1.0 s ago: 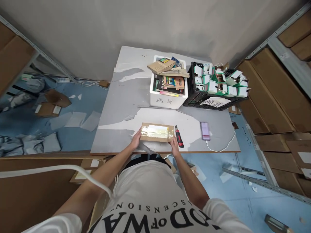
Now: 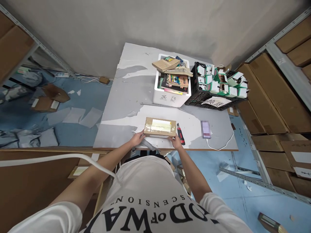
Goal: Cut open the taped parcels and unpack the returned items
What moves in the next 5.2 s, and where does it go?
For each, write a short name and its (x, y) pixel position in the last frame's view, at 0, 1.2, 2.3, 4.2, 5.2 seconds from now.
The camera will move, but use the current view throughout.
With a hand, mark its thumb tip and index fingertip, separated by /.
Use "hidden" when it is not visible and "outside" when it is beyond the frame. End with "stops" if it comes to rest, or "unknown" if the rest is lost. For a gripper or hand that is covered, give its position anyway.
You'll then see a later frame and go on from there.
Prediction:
left hand: (146, 137)/(148, 133) (145, 142)/(145, 134) (146, 127)/(144, 133) (145, 144)/(146, 135) (145, 125)/(144, 131)
right hand: (169, 138)/(170, 131) (169, 144)/(170, 138) unknown

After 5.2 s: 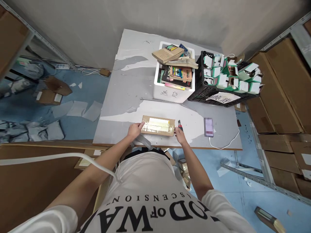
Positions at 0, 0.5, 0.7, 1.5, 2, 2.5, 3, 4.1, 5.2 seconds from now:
red and black utility knife: (180, 127) (181, 127) (177, 119) (161, 128) (184, 131) (182, 135) (181, 135) (177, 140) (179, 118)
left hand: (144, 123)/(142, 128) (145, 126)/(143, 122) (149, 137)/(154, 132) (148, 137)/(155, 132) (148, 136)/(155, 133) (157, 137)/(157, 119) (157, 136)/(157, 118) (147, 117)/(146, 112) (152, 137)/(149, 135)
right hand: (176, 128)/(174, 129) (182, 132)/(185, 126) (177, 125)/(177, 116) (167, 129)/(157, 124) (195, 135)/(182, 129) (180, 139)/(182, 131) (181, 140)/(182, 131) (178, 140)/(178, 138) (177, 119)/(178, 117)

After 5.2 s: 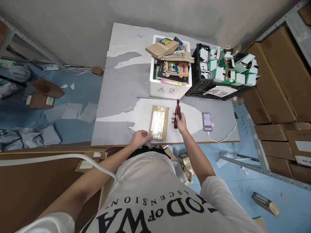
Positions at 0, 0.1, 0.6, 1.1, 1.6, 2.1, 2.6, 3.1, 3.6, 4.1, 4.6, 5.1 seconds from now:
small taped cardboard box: (159, 122) (159, 123) (159, 123) (155, 121) (156, 123) (154, 123) stops
red and black utility knife: (177, 115) (179, 123) (172, 140) (176, 116) (179, 130) (178, 133) (177, 131) (178, 131) (178, 139) (182, 130) (175, 140) (175, 140)
left hand: (152, 135)/(148, 133) (151, 126)/(147, 124) (157, 110)/(156, 107) (142, 122)/(139, 123) (149, 129)/(146, 113) (155, 134)/(156, 114) (155, 133)/(156, 114) (155, 132)/(156, 114) (155, 132)/(155, 114) (153, 136)/(153, 122) (149, 139)/(151, 128) (148, 142)/(151, 129)
right hand: (176, 116)/(177, 113) (177, 124)/(178, 122) (171, 141)/(171, 138) (175, 115)/(175, 114) (177, 130)/(178, 123) (176, 134)/(178, 125) (176, 134)/(178, 124) (179, 135)/(176, 125) (180, 145)/(177, 135) (182, 135)/(182, 126) (165, 124)/(165, 115) (160, 113)/(159, 113)

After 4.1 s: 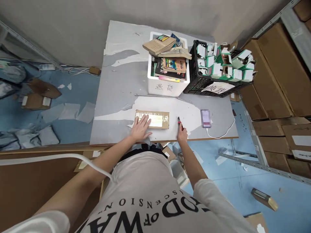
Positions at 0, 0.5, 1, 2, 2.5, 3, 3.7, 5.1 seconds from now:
small taped cardboard box: (152, 120) (152, 120) (151, 120) (151, 121) (151, 119) (151, 124) hidden (134, 122)
red and black utility knife: (181, 126) (180, 135) stops
left hand: (152, 133)/(151, 119) (148, 136)/(150, 125) (147, 139)/(150, 126) (137, 126)/(142, 114) (147, 125)/(147, 126) (143, 130)/(139, 113) unknown
right hand: (181, 132)/(181, 123) (163, 121)/(164, 111) (159, 110)/(158, 110) (158, 132)/(156, 130) (157, 125)/(157, 127) (165, 127)/(167, 118) (149, 125)/(153, 121) (172, 112)/(168, 108)

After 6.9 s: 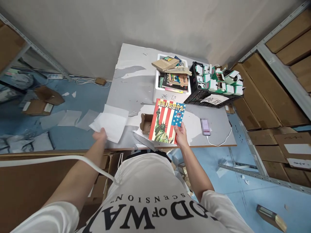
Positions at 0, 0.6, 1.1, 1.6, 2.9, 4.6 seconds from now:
book with American flag cover: (167, 122) (168, 119) (175, 129) (170, 120) (167, 127) (121, 125)
white foam wrapping sheet: (111, 122) (118, 124) stops
left hand: (108, 126)/(102, 128) (153, 133)/(153, 129) (155, 137)/(157, 132) (155, 136)/(157, 131) (158, 137)/(161, 134) (117, 136)/(113, 137)
right hand: (176, 125)/(175, 121) (180, 120)/(179, 118) (190, 108)/(183, 103) (183, 103)/(180, 106) (180, 103)/(177, 105) (183, 136)/(183, 135)

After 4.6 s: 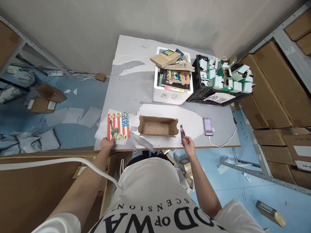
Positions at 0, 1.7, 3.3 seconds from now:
left hand: (115, 137)/(111, 138) (146, 143)/(144, 136) (151, 131)/(144, 127)
right hand: (183, 139)/(183, 137) (171, 145)/(172, 139) unknown

